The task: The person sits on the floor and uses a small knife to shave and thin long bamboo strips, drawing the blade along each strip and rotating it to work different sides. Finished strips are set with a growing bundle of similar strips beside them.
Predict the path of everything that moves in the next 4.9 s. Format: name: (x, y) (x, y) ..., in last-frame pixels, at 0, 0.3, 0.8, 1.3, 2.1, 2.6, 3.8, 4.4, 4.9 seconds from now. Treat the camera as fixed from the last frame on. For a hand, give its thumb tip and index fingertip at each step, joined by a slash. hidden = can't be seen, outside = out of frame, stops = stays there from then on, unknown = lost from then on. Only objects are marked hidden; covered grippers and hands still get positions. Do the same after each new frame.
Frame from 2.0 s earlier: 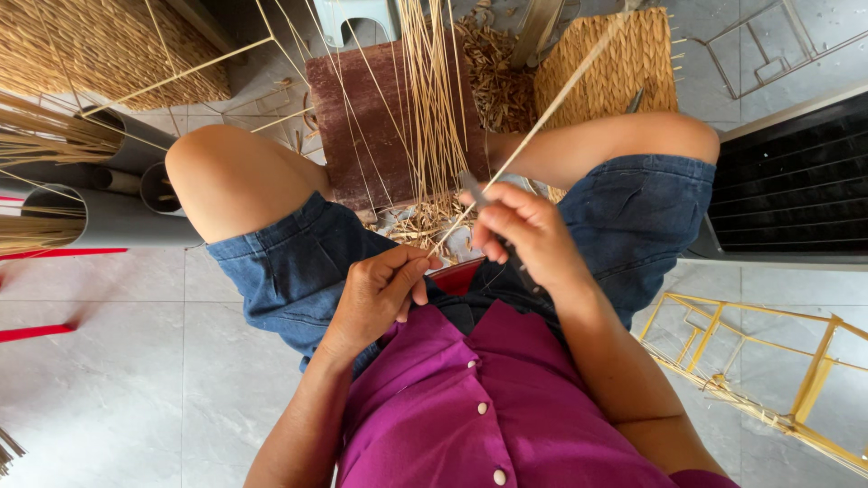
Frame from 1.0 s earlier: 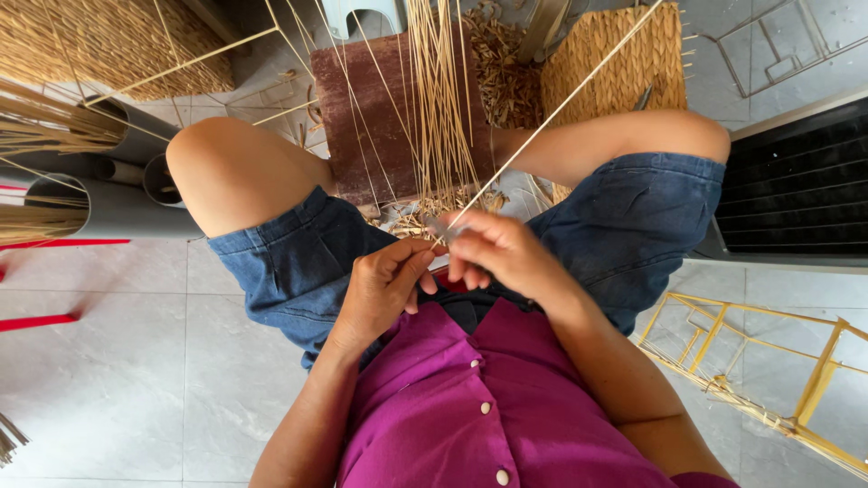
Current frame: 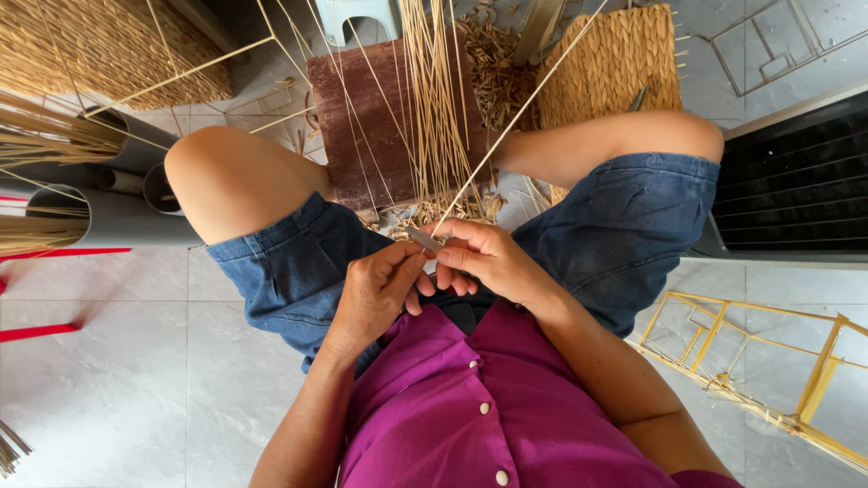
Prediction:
small knife with dark handle: (450, 256) (509, 221) (488, 237) (544, 194) (557, 190) (553, 192) (551, 196) (545, 196) (501, 278)
long thin bamboo strip: (513, 125) (521, 143) (505, 132) (535, 149) (363, 61) (411, 57) hidden hidden hidden
long thin bamboo strip: (377, 87) (377, 87) (377, 87) (377, 87) (377, 87) (377, 87) (310, 7) hidden (606, 121)
left hand: (422, 259)/(433, 255) (409, 277)/(423, 276) (401, 285)/(419, 287) (366, 312)/(385, 318) (356, 207)/(372, 200) (426, 168)/(417, 157) (364, 63)/(356, 47) (375, 65)/(387, 61) (391, 264)/(396, 241)
right hand: (441, 251)/(421, 237) (496, 197)/(477, 181) (472, 213)/(451, 195) (539, 164)/(526, 143) (553, 158)/(540, 140) (548, 160)/(535, 145) (543, 164)/(532, 151) (541, 160)/(526, 149) (494, 269)/(468, 213)

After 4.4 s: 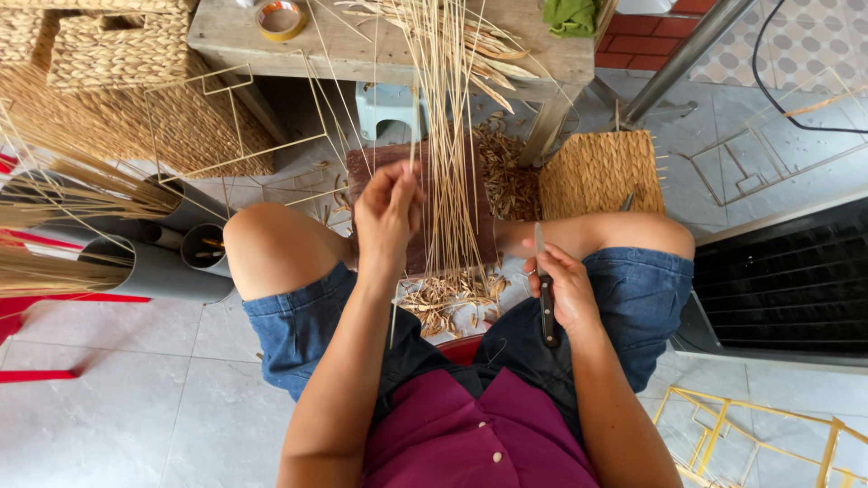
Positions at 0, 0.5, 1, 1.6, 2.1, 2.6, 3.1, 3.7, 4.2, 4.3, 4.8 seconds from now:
small knife with dark handle: (544, 285) (501, 355) (529, 296) (523, 303) (612, 273) (501, 334) (546, 292) (602, 274) (520, 306) (546, 295) (485, 334)
long thin bamboo strip: (411, 176) (575, 242) (597, 250) (492, 310) (446, 327) (452, 316) (443, 324) (393, 315) (471, 286) (483, 278) (485, 280)
left hand: (407, 170)/(417, 167) (407, 332)/(413, 313) (353, 360)/(365, 348) (427, 318)/(429, 307) (376, 335)/(381, 325) (414, 321)/(424, 320) (394, 340)/(405, 345) (371, 327)/(378, 324) (400, 335)/(409, 324) (378, 335)/(386, 326) (407, 328)/(406, 323)
right hand: (541, 253)/(527, 242) (495, 346)/(475, 294) (523, 271)/(505, 251) (515, 277)/(500, 256) (619, 245)/(615, 220) (481, 308)/(464, 276) (540, 267)/(523, 247) (606, 246)/(599, 217) (512, 280)/(494, 257) (542, 265)/(529, 240) (470, 308)/(453, 290)

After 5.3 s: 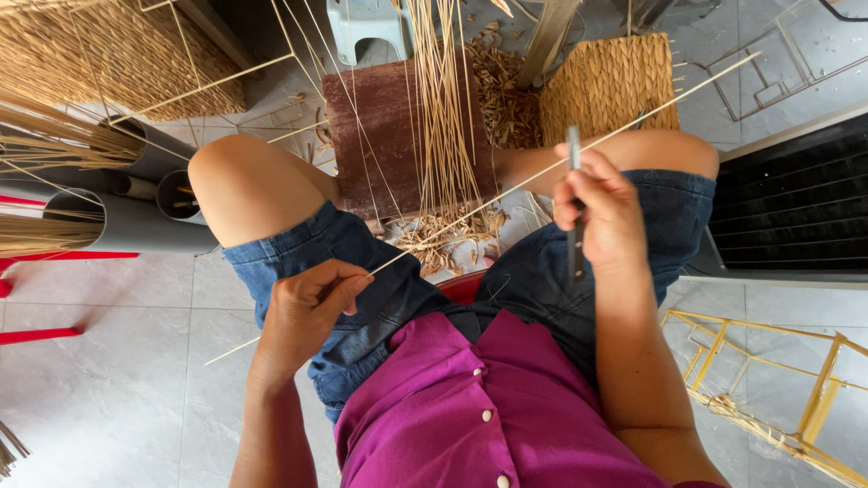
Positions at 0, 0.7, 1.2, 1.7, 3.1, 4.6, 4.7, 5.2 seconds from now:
small knife with dark handle: (575, 203) (502, 245) (490, 254) (592, 197) (533, 228) (484, 258) (494, 248) (528, 225)
long thin bamboo strip: (483, 206) (498, 191) (505, 176) (582, 157) (553, 152) (528, 138) (533, 138) (529, 167)
left hand: (364, 280)/(366, 280) (394, 275)/(405, 269) (417, 266)/(424, 263) (405, 274)/(413, 275) (431, 255)/(431, 254) (426, 257)/(430, 257) (422, 258)/(425, 259) (347, 274)/(340, 250)
right hand: (575, 175)/(564, 151) (488, 225)/(467, 210) (474, 235)/(454, 220) (592, 164)/(582, 140) (525, 200)/(509, 183) (470, 238)/(451, 224) (482, 226)/(461, 211) (521, 195)/(506, 175)

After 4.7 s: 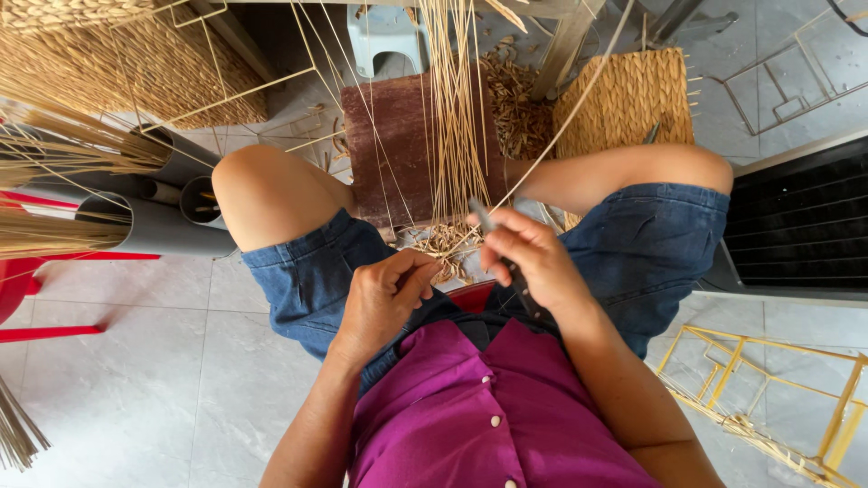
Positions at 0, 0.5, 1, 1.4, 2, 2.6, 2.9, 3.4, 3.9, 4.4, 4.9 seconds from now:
small knife with dark handle: (505, 259) (538, 237) (492, 270) (551, 225) (491, 267) (586, 212) (630, 200) (476, 278) (575, 217) (525, 252) (535, 242)
long thin bamboo strip: (545, 152) (541, 180) (534, 161) (498, 212) (435, 255) (404, 279) (403, 269) (422, 269) (405, 280) (411, 260) (410, 284)
left hand: (433, 268)/(436, 269) (360, 281)/(354, 258) (443, 260)/(451, 252) (394, 290)/(403, 290) (426, 269)/(435, 267) (392, 289)/(403, 289) (390, 282)/(402, 285) (417, 277)/(430, 280) (399, 286)/(412, 289) (408, 271)/(422, 271) (409, 286)/(423, 294)
right hand: (493, 237)/(473, 222) (533, 207)/(518, 187) (478, 246)/(456, 232) (544, 198)/(529, 178) (472, 244)/(451, 230) (587, 181)/(578, 158) (644, 165)/(642, 139) (455, 262)/(434, 243) (571, 189)/(559, 168) (510, 228)/(490, 203) (524, 211)/(505, 195)

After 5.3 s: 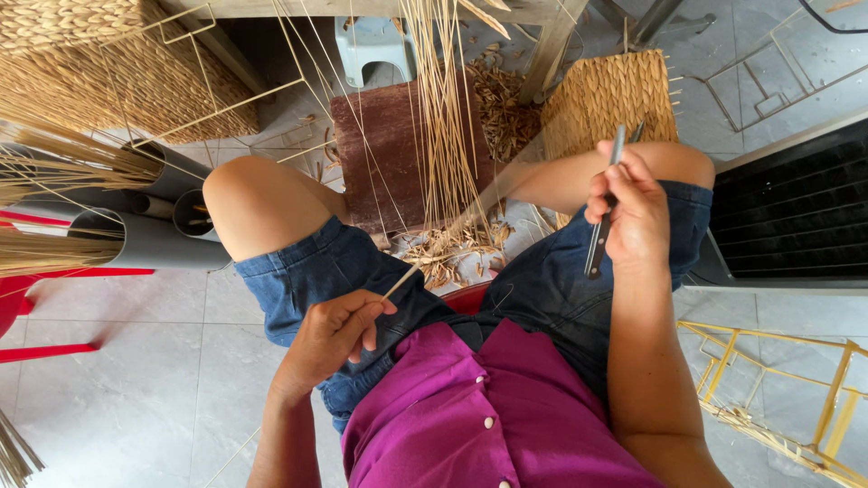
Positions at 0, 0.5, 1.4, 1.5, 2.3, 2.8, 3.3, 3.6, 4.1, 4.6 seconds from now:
small knife with dark handle: (606, 202) (491, 268) (501, 256) (511, 254) (528, 269) (585, 219) (489, 292) (495, 293) (506, 283) (562, 240)
long thin bamboo strip: (384, 298) (406, 286) (364, 331) (362, 333) (363, 331) (385, 294) (430, 267) (438, 262) (435, 270) (427, 282)
left hand: (377, 305)/(391, 313) (398, 296)/(412, 302) (444, 270)/(454, 268) (443, 273)/(453, 269) (465, 257)/(469, 251) (419, 272)/(424, 261) (444, 264)/(449, 260) (448, 266)/(452, 263) (448, 269)/(454, 268) (425, 284)/(435, 280)
right hand: (613, 169)/(607, 146) (474, 248)/(458, 220) (490, 252)/(476, 224) (500, 247)/(488, 218) (530, 243)/(499, 216) (602, 184)/(581, 176) (470, 268)/(445, 233) (477, 267)/(449, 240) (490, 253)/(460, 233) (557, 208)/(537, 184)

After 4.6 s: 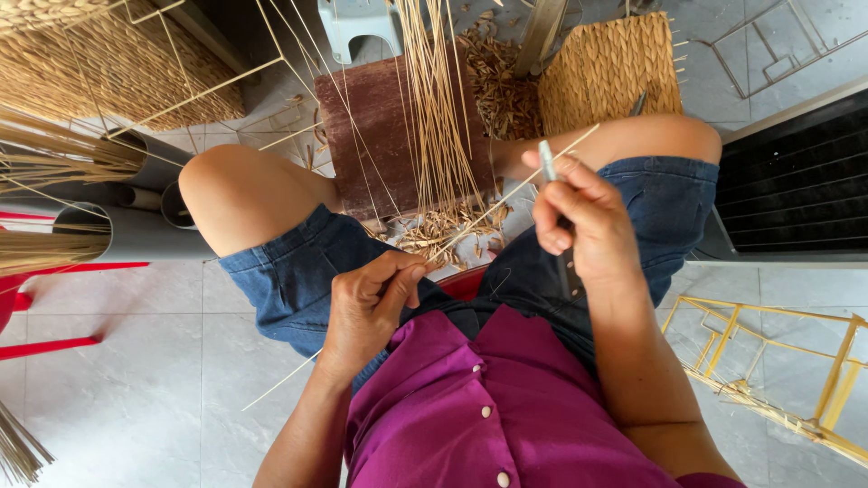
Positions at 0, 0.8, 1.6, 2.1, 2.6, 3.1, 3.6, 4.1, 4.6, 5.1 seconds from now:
small knife with dark handle: (560, 220) (511, 255) (553, 227) (627, 183) (514, 255) (487, 273) (512, 252) (548, 228) (525, 241) (531, 243)
long thin bamboo strip: (420, 268) (414, 264) (403, 274) (358, 268) (453, 229) (471, 208) (465, 218) (458, 227) (469, 222) (461, 212)
left hand: (418, 270)/(428, 266) (413, 267)/(422, 261) (396, 278)/(405, 278) (350, 274)/(362, 271) (428, 253)/(436, 248) (421, 255)/(433, 253) (417, 262)/(428, 261) (407, 269)/(417, 270) (410, 271)/(420, 275) (412, 258)/(425, 254)
right hand: (554, 187)/(533, 161) (492, 227)/(465, 202) (542, 193)/(518, 168) (640, 138)/(628, 103) (492, 225)/(466, 194) (465, 249)/(438, 219) (493, 223)/(465, 200) (535, 195)/(514, 160) (512, 209)/(487, 191) (522, 209)/(497, 176)

